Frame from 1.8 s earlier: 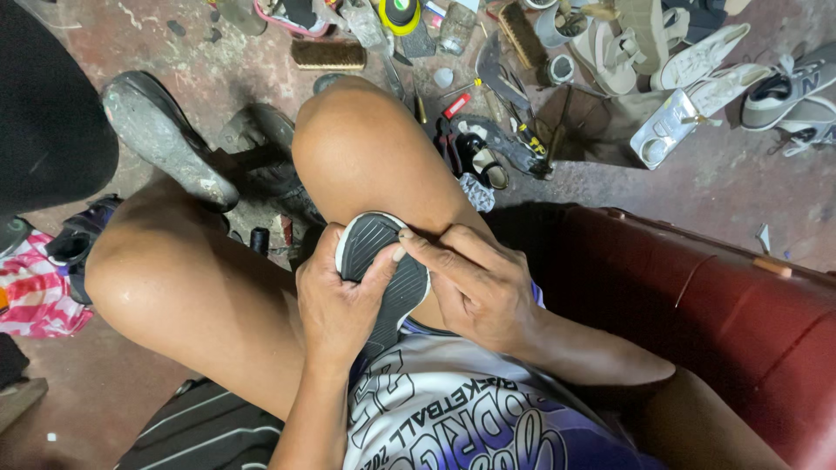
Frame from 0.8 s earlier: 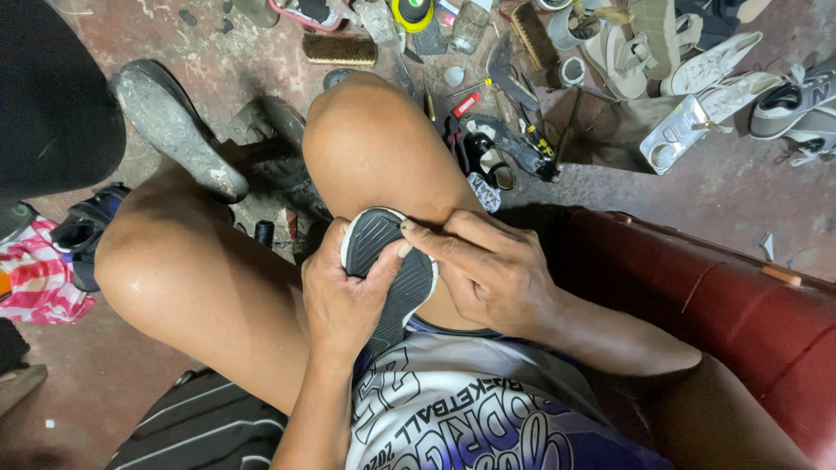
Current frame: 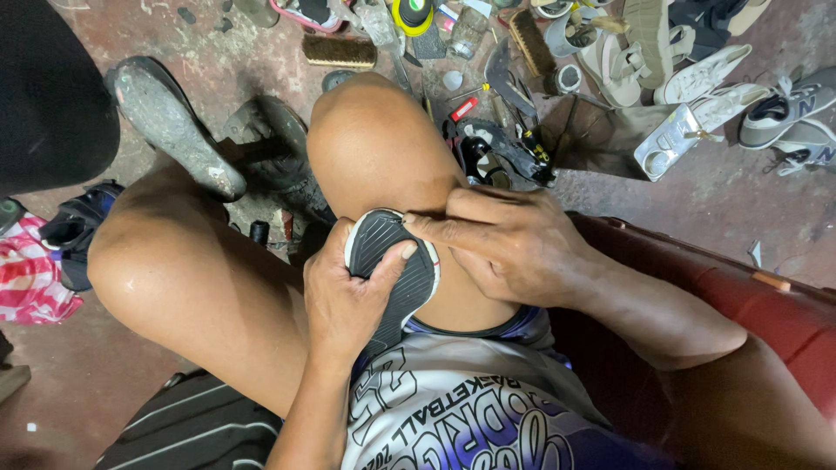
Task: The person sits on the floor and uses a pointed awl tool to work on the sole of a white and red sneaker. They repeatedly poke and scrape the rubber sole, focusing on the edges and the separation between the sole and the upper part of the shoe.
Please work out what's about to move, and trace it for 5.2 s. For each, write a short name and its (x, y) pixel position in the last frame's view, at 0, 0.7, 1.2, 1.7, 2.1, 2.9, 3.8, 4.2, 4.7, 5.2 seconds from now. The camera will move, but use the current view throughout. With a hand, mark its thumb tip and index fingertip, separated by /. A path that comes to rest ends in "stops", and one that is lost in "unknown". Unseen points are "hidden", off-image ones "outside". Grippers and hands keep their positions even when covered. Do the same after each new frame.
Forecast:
white and red sneaker with black sole: (397, 275) (398, 273) (387, 270) (377, 260) (382, 259) (384, 260) (386, 262) (351, 264) (311, 272) (266, 230)
small pointed awl: (409, 218) (411, 212) (430, 237) (423, 222) (426, 217) (425, 215) (429, 214) (421, 221) (423, 224) (402, 241)
left hand: (407, 243)/(382, 237) (413, 242)/(386, 236) (419, 258)/(375, 247) (410, 246)/(372, 232) (415, 247)/(374, 240) (415, 249)/(377, 238) (418, 255)/(371, 248) (404, 259)/(348, 224) (387, 320)/(400, 300) (340, 254)/(337, 234)
right hand: (449, 242)/(409, 221) (459, 226)/(420, 214) (462, 257)/(436, 239) (458, 252)/(428, 225) (462, 249)/(431, 217) (475, 239)/(429, 218) (479, 227)/(434, 216) (467, 239)/(429, 223) (472, 243)/(431, 225) (448, 268)/(412, 243)

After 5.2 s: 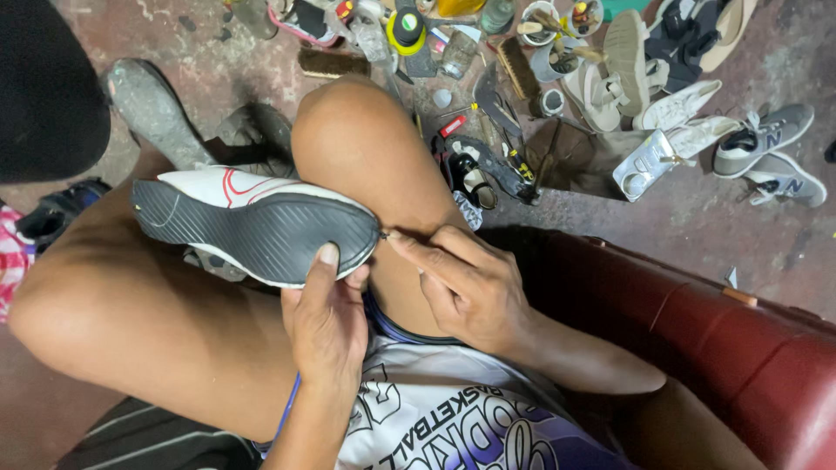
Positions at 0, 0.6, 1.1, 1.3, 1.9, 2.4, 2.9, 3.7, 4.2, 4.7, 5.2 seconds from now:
white and red sneaker with black sole: (255, 226) (262, 237) (227, 249) (223, 248) (227, 247) (225, 243) (225, 242) (219, 238) (225, 237) (259, 243) (255, 246)
small pointed awl: (388, 234) (392, 237) (397, 242) (396, 242) (395, 241) (401, 240) (396, 237) (389, 229) (375, 223) (401, 239) (423, 252)
left hand: (327, 250)/(325, 231) (370, 246)/(352, 231) (367, 252)/(352, 238) (366, 251)/(355, 239) (368, 252)/(359, 244) (362, 252)/(358, 246) (362, 248)/(360, 241) (360, 249)/(358, 243) (366, 250)/(358, 238) (382, 272)/(368, 253) (374, 273)/(359, 253)
right hand: (431, 262)/(398, 234) (428, 277)/(402, 241) (431, 274)/(407, 242) (431, 274)/(405, 241) (426, 262)/(406, 242) (431, 266)/(411, 241) (424, 263)/(403, 237) (415, 259)/(396, 232) (408, 248)/(383, 223) (446, 260)/(413, 239) (461, 274)/(436, 252)

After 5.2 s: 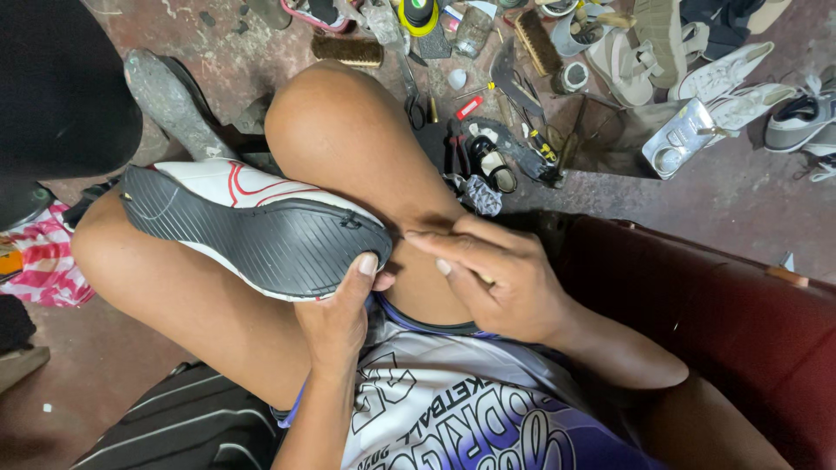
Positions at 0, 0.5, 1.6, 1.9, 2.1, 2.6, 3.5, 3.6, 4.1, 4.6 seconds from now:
white and red sneaker with black sole: (256, 227) (248, 224) (249, 220) (246, 222) (243, 221) (237, 220) stops
small pointed awl: (405, 235) (396, 241) (390, 235) (393, 238) (390, 234) (383, 231) (387, 231) (390, 235) (387, 234) (383, 228)
right hand: (447, 260)/(417, 235) (436, 273)/(406, 242) (426, 261)/(397, 235) (431, 266)/(404, 237) (429, 269)/(398, 237) (418, 265)/(387, 232) (431, 259)/(393, 233) (432, 267)/(397, 237) (426, 267)/(396, 236) (419, 262)/(391, 229)

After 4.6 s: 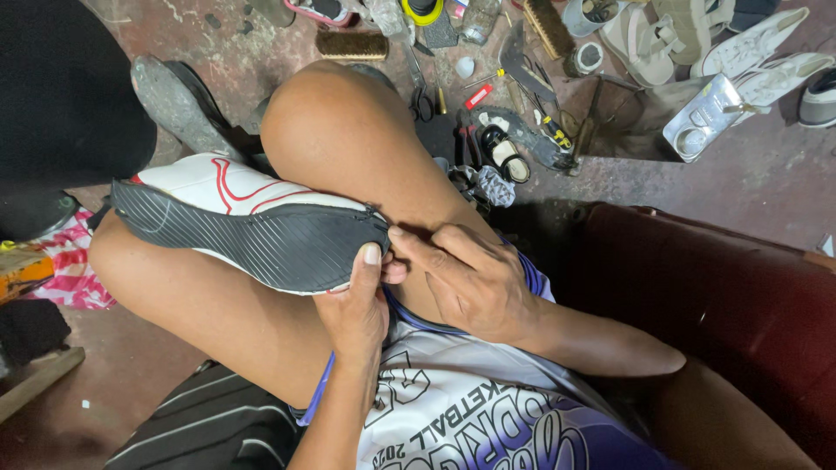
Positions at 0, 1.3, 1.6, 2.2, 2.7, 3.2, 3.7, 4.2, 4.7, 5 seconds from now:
white and red sneaker with black sole: (249, 223) (269, 233) stops
small pointed awl: (393, 231) (406, 241) (405, 253) (398, 248) (396, 249) (381, 241) (401, 240) (397, 249) (389, 242) (400, 248)
left hand: (372, 248)/(372, 237) (385, 274)/(374, 253) (386, 272)/(385, 257) (382, 261)/(385, 251) stops
right hand: (431, 264)/(401, 232) (447, 262)/(414, 238) (447, 282)/(409, 253) (436, 278)/(401, 248) (437, 279)/(398, 249) (419, 268)/(384, 240) (448, 259)/(408, 239) (439, 281)/(398, 251) (432, 256)/(391, 239) (447, 269)/(404, 246)

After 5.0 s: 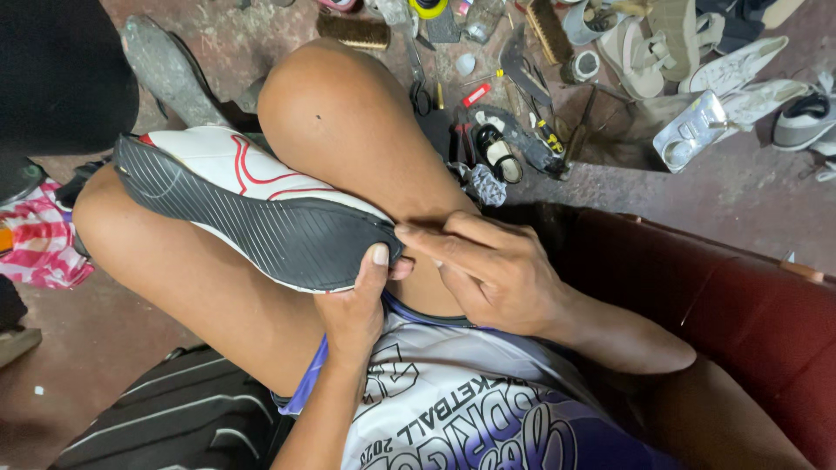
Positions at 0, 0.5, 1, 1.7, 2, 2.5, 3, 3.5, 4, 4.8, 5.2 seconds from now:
white and red sneaker with black sole: (257, 209) (255, 208) (260, 207) (262, 207) (258, 207) (271, 209) (270, 207) (274, 209) (273, 210) (264, 209) (278, 207)
small pointed awl: (400, 230) (401, 231) (384, 218) (374, 219) (350, 212) (424, 234) (390, 229) (366, 222) (389, 234) (366, 220) (392, 230)
left hand: (378, 247)/(378, 239) (383, 249)/(382, 237) (380, 244)/(383, 236) (368, 241)/(366, 222) (364, 244)/(354, 216) (334, 249)/(333, 218) (344, 248)/(332, 216) (353, 251)/(347, 221) (353, 257)/(337, 218) (348, 249)/(347, 224) (356, 257)/(348, 224)
right hand: (445, 254)/(405, 228) (444, 268)/(407, 232) (421, 246)/(386, 221) (414, 250)/(375, 219) (392, 251)/(354, 212) (422, 242)/(391, 214) (436, 263)/(392, 230) (410, 249)/(371, 223) (438, 264)/(393, 233) (415, 247)/(369, 221) (441, 254)/(399, 229)

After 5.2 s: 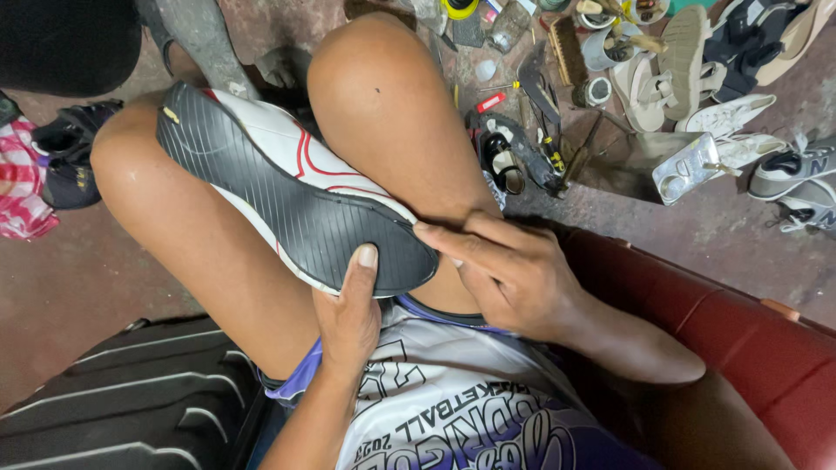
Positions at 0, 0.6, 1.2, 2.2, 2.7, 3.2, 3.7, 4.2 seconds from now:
small pointed awl: (419, 228) (411, 227) (401, 229) (418, 249) (412, 240) (399, 239) (418, 244) (407, 238)
left hand: (368, 252)/(361, 218) (367, 247)/(375, 229) (367, 257)/(371, 230) (363, 258)/(363, 229) (368, 255)/(366, 229) (379, 260)/(373, 232) (380, 262)/(370, 230) (378, 259)/(377, 236)
right hand: (463, 258)/(429, 229) (447, 261)/(416, 226) (444, 253)/(407, 227) (459, 268)/(426, 248) (446, 264)/(418, 237) (436, 260)/(403, 237) (457, 272)/(423, 243) (444, 265)/(410, 235)

